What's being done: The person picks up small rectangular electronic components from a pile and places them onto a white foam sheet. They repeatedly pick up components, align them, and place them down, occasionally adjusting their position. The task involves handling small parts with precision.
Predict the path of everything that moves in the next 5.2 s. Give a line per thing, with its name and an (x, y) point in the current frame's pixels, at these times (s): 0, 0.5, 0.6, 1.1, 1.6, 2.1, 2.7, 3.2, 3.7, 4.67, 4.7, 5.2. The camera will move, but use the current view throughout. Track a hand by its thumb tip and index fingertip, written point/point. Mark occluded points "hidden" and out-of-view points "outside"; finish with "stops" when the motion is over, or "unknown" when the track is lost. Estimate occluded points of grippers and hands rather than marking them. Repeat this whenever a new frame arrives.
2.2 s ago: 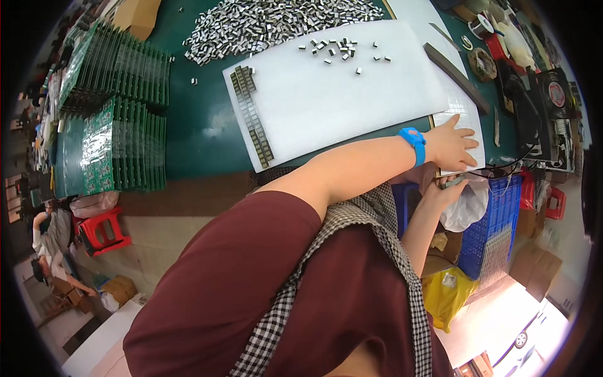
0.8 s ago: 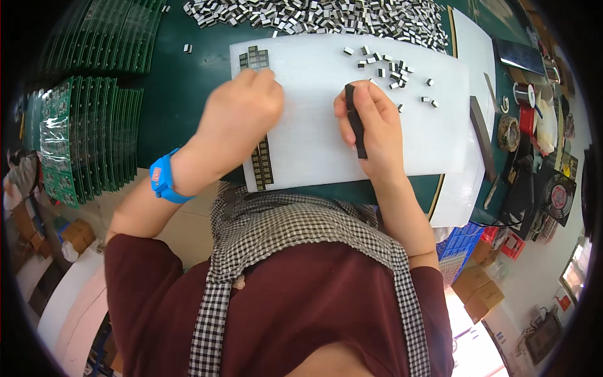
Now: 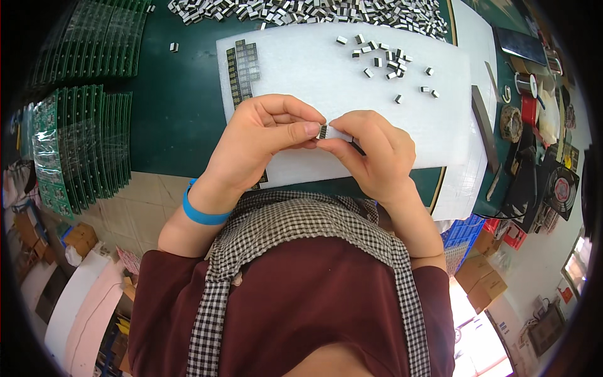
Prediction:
black foam adhesive strip: (351, 142) (341, 135) (350, 134) (344, 130) (343, 138) (340, 126) (349, 126) (336, 124) (340, 133) (335, 136) (336, 132) (351, 129)
small rectangular component: (321, 132) (315, 134) (291, 75) hidden hidden hidden hidden hidden hidden hidden hidden hidden
small rectangular component: (254, 76) (254, 76) (257, 76) (268, 72) (319, 129) (310, 116) hidden hidden hidden hidden hidden hidden
small rectangular component: (253, 70) (253, 70) (253, 70) (253, 70) (253, 70) hidden hidden (309, 122) (315, 130) (313, 132) (312, 129) hidden
small rectangular component: (253, 64) (253, 64) (253, 64) (253, 64) (253, 64) (253, 64) (253, 64) (253, 64) (253, 64) (253, 64) (253, 64) (275, 83)
left hand: (314, 127)/(318, 120) (303, 136)/(318, 119) (274, 94)/(279, 69) (256, 79)/(262, 66) (313, 127)/(314, 121) (304, 118)/(307, 108) (251, 90)/(258, 88) (300, 119)/(311, 96) (305, 125)/(318, 102) (307, 134)/(319, 104) (306, 133)/(320, 103) (254, 86)/(256, 85)
right hand: (319, 143)/(336, 123) (318, 141)/(327, 124) (331, 117)/(333, 114) (312, 137)/(333, 118) (311, 143)/(330, 124) (323, 127)/(329, 116) (339, 103)/(321, 104) (331, 131)/(324, 112) (331, 139)/(332, 120) (327, 139)/(328, 122) (328, 137)/(329, 120) (338, 114)/(333, 103)

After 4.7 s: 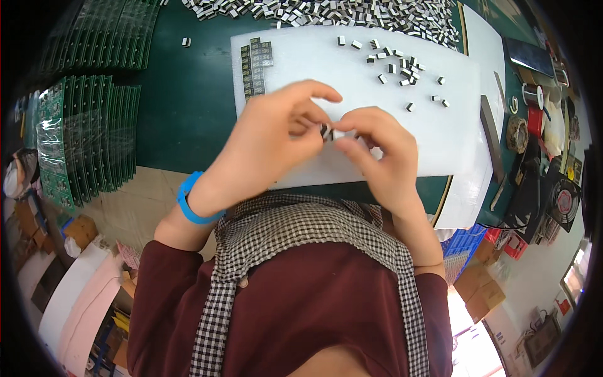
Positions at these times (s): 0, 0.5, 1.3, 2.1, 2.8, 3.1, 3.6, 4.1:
black foam adhesive strip: (349, 136) (363, 133) (357, 126) (359, 132) (361, 136) (359, 128) (360, 137) (357, 144)
small rectangular component: (267, 63) (289, 83) (330, 123) (335, 131) hidden hidden hidden hidden
small rectangular component: (267, 57) (267, 57) (267, 57) (267, 57) (306, 95) (325, 116) (343, 133) hidden
left hand: (319, 136)/(334, 106) (266, 85)/(269, 85) (317, 117)/(329, 109) (329, 131)/(335, 102) (265, 70)/(274, 65) (319, 108)/(328, 83) (338, 125)/(340, 95) (259, 68)/(266, 60)
right hand: (340, 141)/(342, 124) (351, 118)/(346, 107) (344, 132)/(349, 116) (339, 140)/(343, 128) (348, 124)/(345, 113) (344, 134)/(351, 117) (342, 140)/(348, 122) (361, 128)/(342, 100)

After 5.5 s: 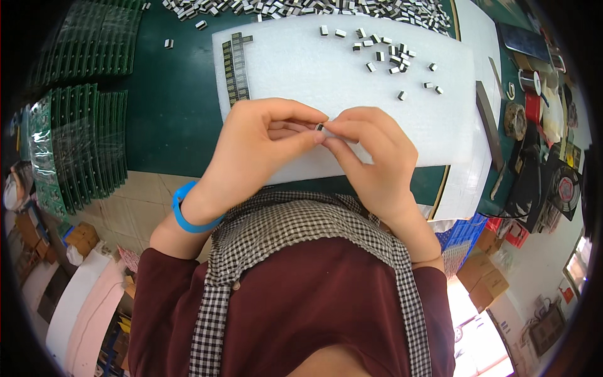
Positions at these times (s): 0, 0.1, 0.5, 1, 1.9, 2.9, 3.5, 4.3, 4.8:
black foam adhesive strip: (335, 136) (328, 138) (345, 135) (338, 124) (332, 140) (316, 191) (318, 188) (321, 184) (308, 196)
small rectangular component: (248, 39) (248, 39) (248, 37) (248, 34) (324, 138) hidden hidden hidden hidden
small rectangular component: hidden hidden hidden hidden hidden (271, 185) (302, 192) (273, 87) (273, 87)
left hand: (317, 135)/(324, 118) (312, 139)/(324, 120) (241, 53)/(248, 35) (244, 40)/(247, 29) (319, 137)/(328, 118) (265, 183)/(273, 168) (297, 193)/(305, 164) (243, 191)/(254, 176) (289, 191)/(294, 180)
right hand: (331, 138)/(336, 126) (328, 141)/(328, 127) (342, 124)/(334, 117) (330, 132)/(337, 117) (328, 140)/(333, 128) (304, 196)/(312, 184) (303, 192)/(310, 184) (323, 172)/(309, 161) (309, 194)/(309, 173)

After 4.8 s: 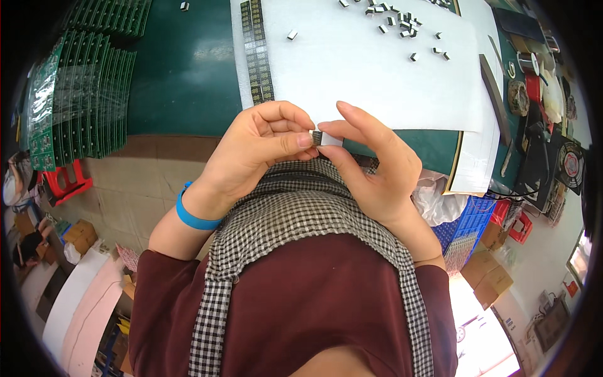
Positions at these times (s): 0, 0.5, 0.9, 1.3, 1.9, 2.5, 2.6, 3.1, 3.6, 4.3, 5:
black foam adhesive strip: (331, 139) (321, 149) (350, 130) (335, 133) (329, 140) (354, 128) (352, 128) (322, 135) (326, 138) (340, 119) (327, 134)
small rectangular component: (315, 138) (312, 146) (239, 71) (229, 84) stops
small rectangular component: hidden hidden hidden (274, 122) (316, 134) hidden hidden hidden hidden hidden hidden
small rectangular component: hidden hidden hidden hidden hidden hidden hidden (297, 134) (315, 134) hidden hidden
left hand: (309, 137)/(313, 127) (305, 148)/(310, 136) (258, 141)/(270, 120) (267, 124)/(271, 111) (314, 130)/(316, 127) (255, 125)/(268, 95) (252, 139)/(267, 115) (288, 130)/(297, 123) (311, 134)/(314, 127) (261, 139)/(275, 112) (305, 126)/(317, 120)
right hand: (329, 143)/(334, 105) (324, 152)/(322, 124) (355, 117)/(344, 110) (328, 139)/(339, 99) (323, 136)/(330, 108) (365, 108)/(349, 111) (362, 106)/(346, 110) (323, 142)/(330, 96) (330, 139)/(326, 107) (340, 129)/(339, 112) (330, 139)/(331, 104)

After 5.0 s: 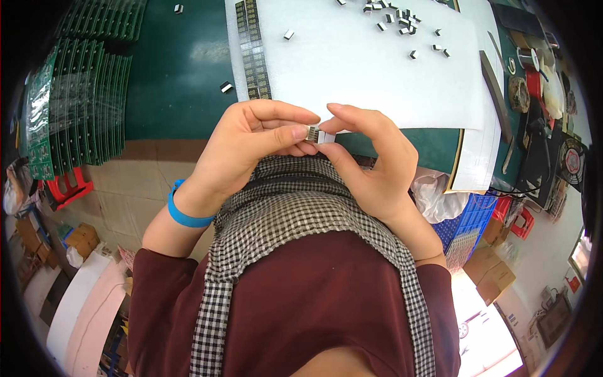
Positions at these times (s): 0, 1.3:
black foam adhesive strip: (325, 137) (327, 117)
small rectangular component: (312, 134) (269, 19)
left hand: (303, 128)/(314, 122) (261, 138)/(270, 121)
right hand: (328, 141)/(328, 106) (330, 126)/(332, 100)

